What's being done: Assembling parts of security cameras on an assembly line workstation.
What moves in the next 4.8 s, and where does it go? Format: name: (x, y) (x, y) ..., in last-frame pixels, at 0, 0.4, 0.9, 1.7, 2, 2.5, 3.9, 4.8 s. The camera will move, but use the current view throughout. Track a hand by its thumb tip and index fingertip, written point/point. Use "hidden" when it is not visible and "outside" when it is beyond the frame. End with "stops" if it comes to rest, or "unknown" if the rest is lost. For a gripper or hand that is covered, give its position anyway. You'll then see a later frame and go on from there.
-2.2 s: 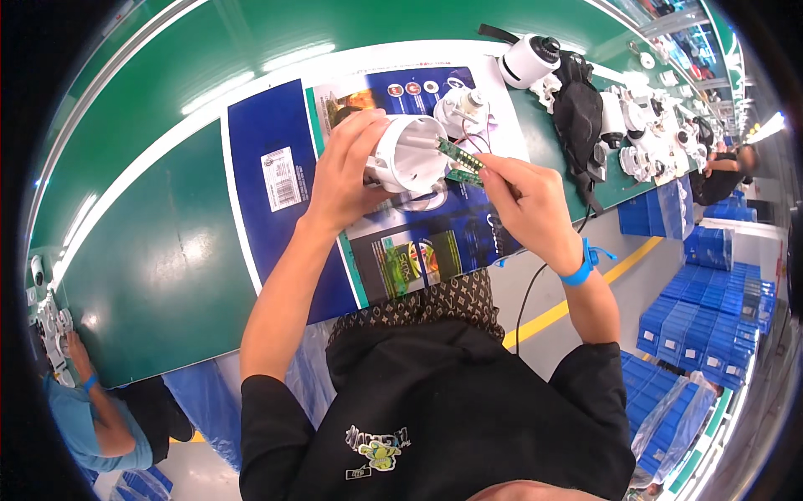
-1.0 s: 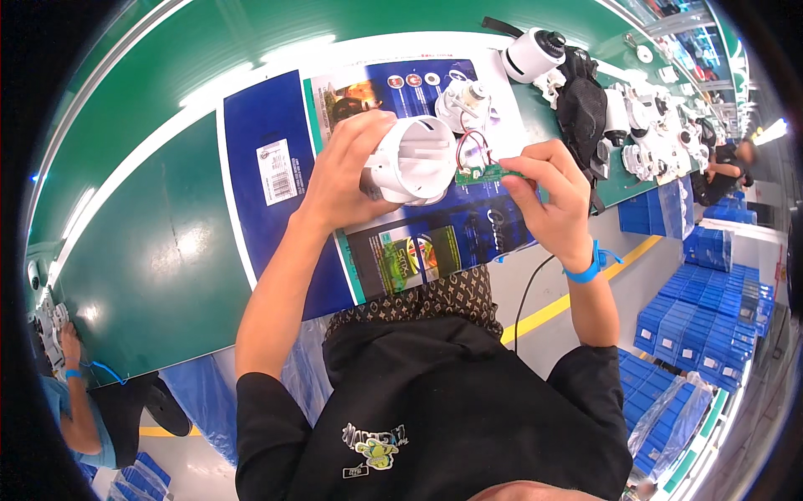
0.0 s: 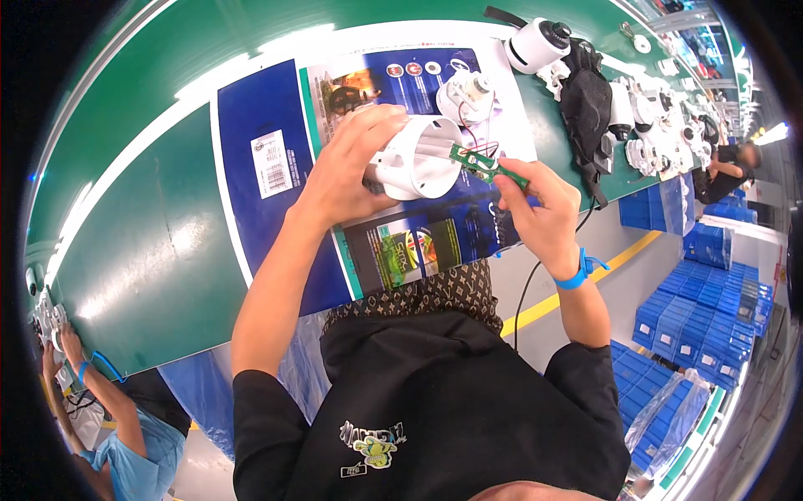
white cylindrical housing: (417, 158) (420, 163) (422, 165) (421, 166) (421, 165) (418, 161) (395, 146) (405, 153)
green circuit board with buttons: hidden hidden hidden hidden hidden hidden (455, 147) (449, 163)
narrow green circuit board with wires: (488, 167) (485, 179) (485, 177) (482, 185) (482, 181) (479, 167) (413, 143) (420, 143)
left hand: (401, 187)/(409, 121) (403, 187)/(414, 126) (405, 189)/(418, 129) (405, 190)/(420, 132) (403, 189)/(419, 130) (402, 187)/(419, 131) (399, 186)/(375, 108) (395, 182)/(391, 115)
right hand: (497, 181)/(501, 163) (491, 197)/(495, 178) (492, 193)/(496, 176) (489, 202)/(491, 183) (489, 201)/(492, 181) (483, 181)/(484, 165) (426, 152)/(449, 136) (469, 191)/(491, 164)

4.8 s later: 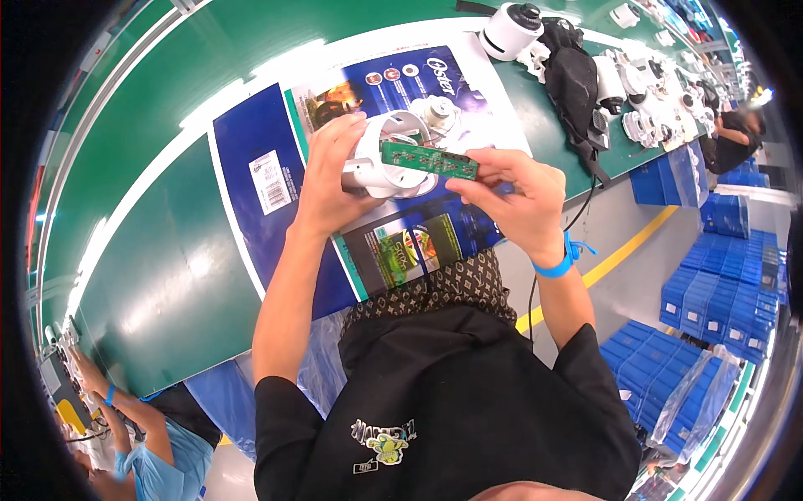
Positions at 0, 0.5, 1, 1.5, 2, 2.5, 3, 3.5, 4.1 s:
green circuit board with buttons: (428, 159) (412, 182) (406, 186) (404, 176) (409, 175) (407, 173) (387, 171) hidden hidden
narrow green circuit board with wires: (401, 145) (405, 144) (404, 148) (406, 147) (415, 152) (420, 152) (424, 151) (412, 144) (398, 136)
white ribbed motor assembly: (437, 116) (437, 116) (437, 116) (437, 116) (437, 116) (437, 116) (437, 116) (437, 116) (446, 186)
left hand: (388, 184)/(368, 122) (393, 186)/(366, 118) (389, 188)/(369, 124) (391, 184)/(375, 129) (393, 189)/(382, 133) unknown
right hand: (452, 184)/(468, 153) (429, 214)/(446, 181) (419, 218)/(431, 182) (424, 194)/(418, 168) (428, 183)/(404, 123) (426, 176)/(406, 122) (407, 177)/(402, 124) (392, 176)/(376, 89) (427, 214)/(471, 173)

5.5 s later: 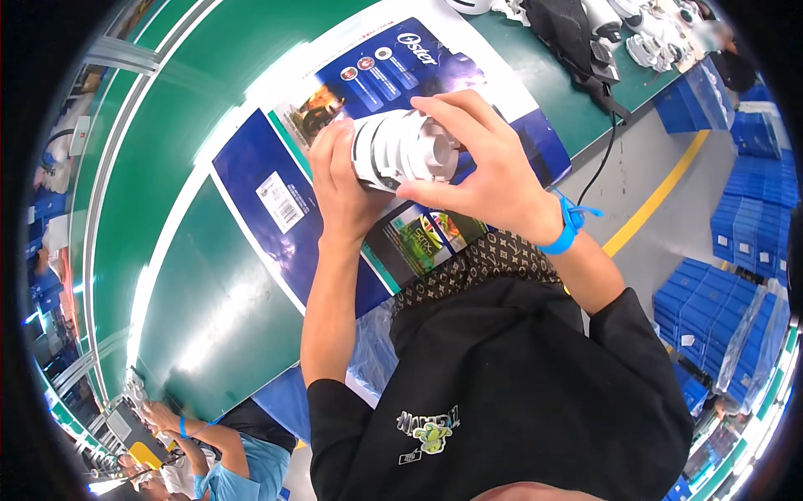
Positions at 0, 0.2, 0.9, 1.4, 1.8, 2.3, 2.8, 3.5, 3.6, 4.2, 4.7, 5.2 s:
white cylindrical housing: (380, 150) (381, 149) (381, 155) (377, 163) (380, 173) (393, 178) (390, 176) (390, 196) (389, 198) (406, 184) (400, 166) (409, 174)
white ribbed motor assembly: (424, 149) (425, 142) (424, 161) (428, 176) (434, 182) (436, 200) (425, 188) (414, 239) (414, 247) (425, 182) (401, 128) (398, 131)
left hand: (394, 160)/(355, 126) (399, 162)/(356, 127) (407, 170)/(354, 132) (411, 202)/(363, 126) (416, 193)/(366, 143) (413, 183)/(372, 150) (427, 195)/(373, 148) (409, 204)/(359, 189) (401, 209)/(359, 198) (452, 224)/(382, 151) (438, 210)/(358, 126) (432, 247)/(364, 135)
right hand: (405, 190)/(422, 104) (403, 182)/(424, 99) (406, 204)/(418, 109) (426, 213)/(408, 138) (424, 229)/(444, 143) (419, 246)/(449, 156) (405, 231)/(438, 148) (416, 296)/(427, 185) (413, 297)/(421, 199) (435, 158)/(402, 141) (427, 213)/(414, 101) (459, 254)/(407, 108)

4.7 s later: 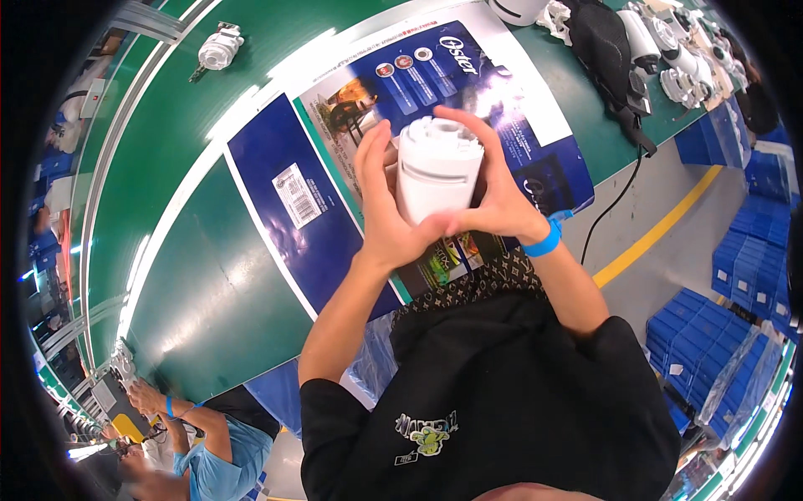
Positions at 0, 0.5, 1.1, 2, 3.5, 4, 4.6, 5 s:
white cylindrical housing: (437, 179) (443, 192) (443, 210) (457, 203) outside (218, 14) stops
white ribbed motor assembly: (440, 138) (434, 139) (435, 166) (448, 166) hidden hidden hidden hidden
left hand: (464, 224)/(393, 127) (450, 259)/(398, 137) (449, 258)/(424, 160) (466, 266)/(436, 154) outside unknown
right hand: (454, 229)/(453, 109) (480, 273)/(445, 116) (455, 268)/(444, 152) (475, 263)/(455, 150) (441, 194)/(434, 167) (449, 165)/(443, 157) (458, 168)/(451, 163) (453, 180)/(452, 177)

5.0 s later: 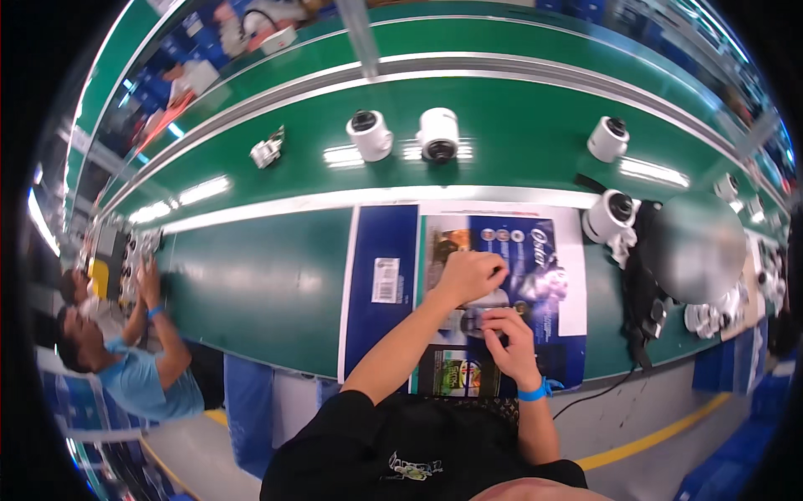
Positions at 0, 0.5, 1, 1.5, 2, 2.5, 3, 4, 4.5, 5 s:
left hand: (505, 272)/(501, 270) (499, 271)/(495, 271) (492, 272)/(488, 271) (484, 269)/(482, 267) (485, 269)/(483, 265) (486, 270)/(483, 267) (488, 266)/(486, 264) (484, 265)/(482, 262) (487, 272)/(486, 270) (482, 260)/(480, 247)
right hand: (488, 330)/(489, 327) (492, 326)/(488, 324) (475, 334)/(478, 330) (476, 329)/(479, 326) (482, 327)/(486, 324) (484, 327)/(489, 325) (604, 354)/(595, 360) (613, 398)/(601, 398) (549, 328)/(547, 334) (539, 332)/(532, 333)

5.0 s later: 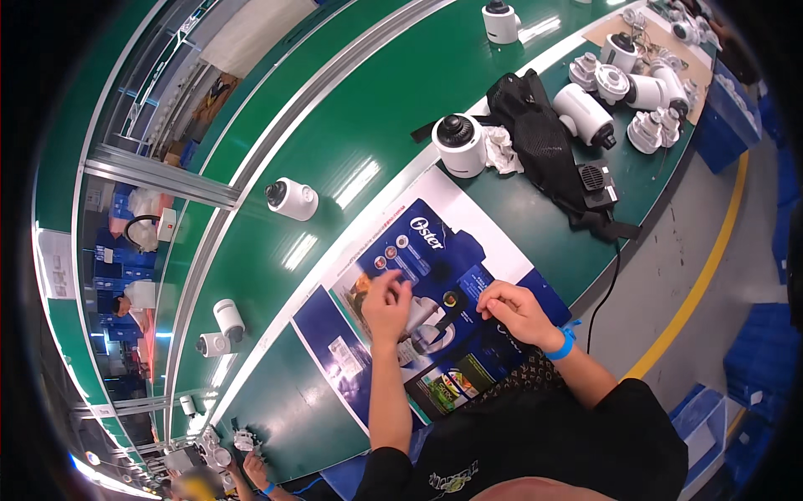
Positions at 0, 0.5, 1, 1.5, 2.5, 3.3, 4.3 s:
white cylindrical housing with black cap: (292, 198) (285, 216) (448, 200) (509, 225) (462, 214) (445, 201) (434, 199)
left hand: (399, 281)/(389, 273) (294, 206)/(256, 198) (471, 227)/(417, 193) (436, 275)/(408, 255) (434, 277)/(408, 257) unknown
right hand: (486, 305)/(481, 311) (476, 324)/(478, 321) (488, 307)/(486, 306) (515, 284)/(511, 276) (473, 237)/(480, 189) (452, 225)/(467, 174) (460, 236)/(459, 198)

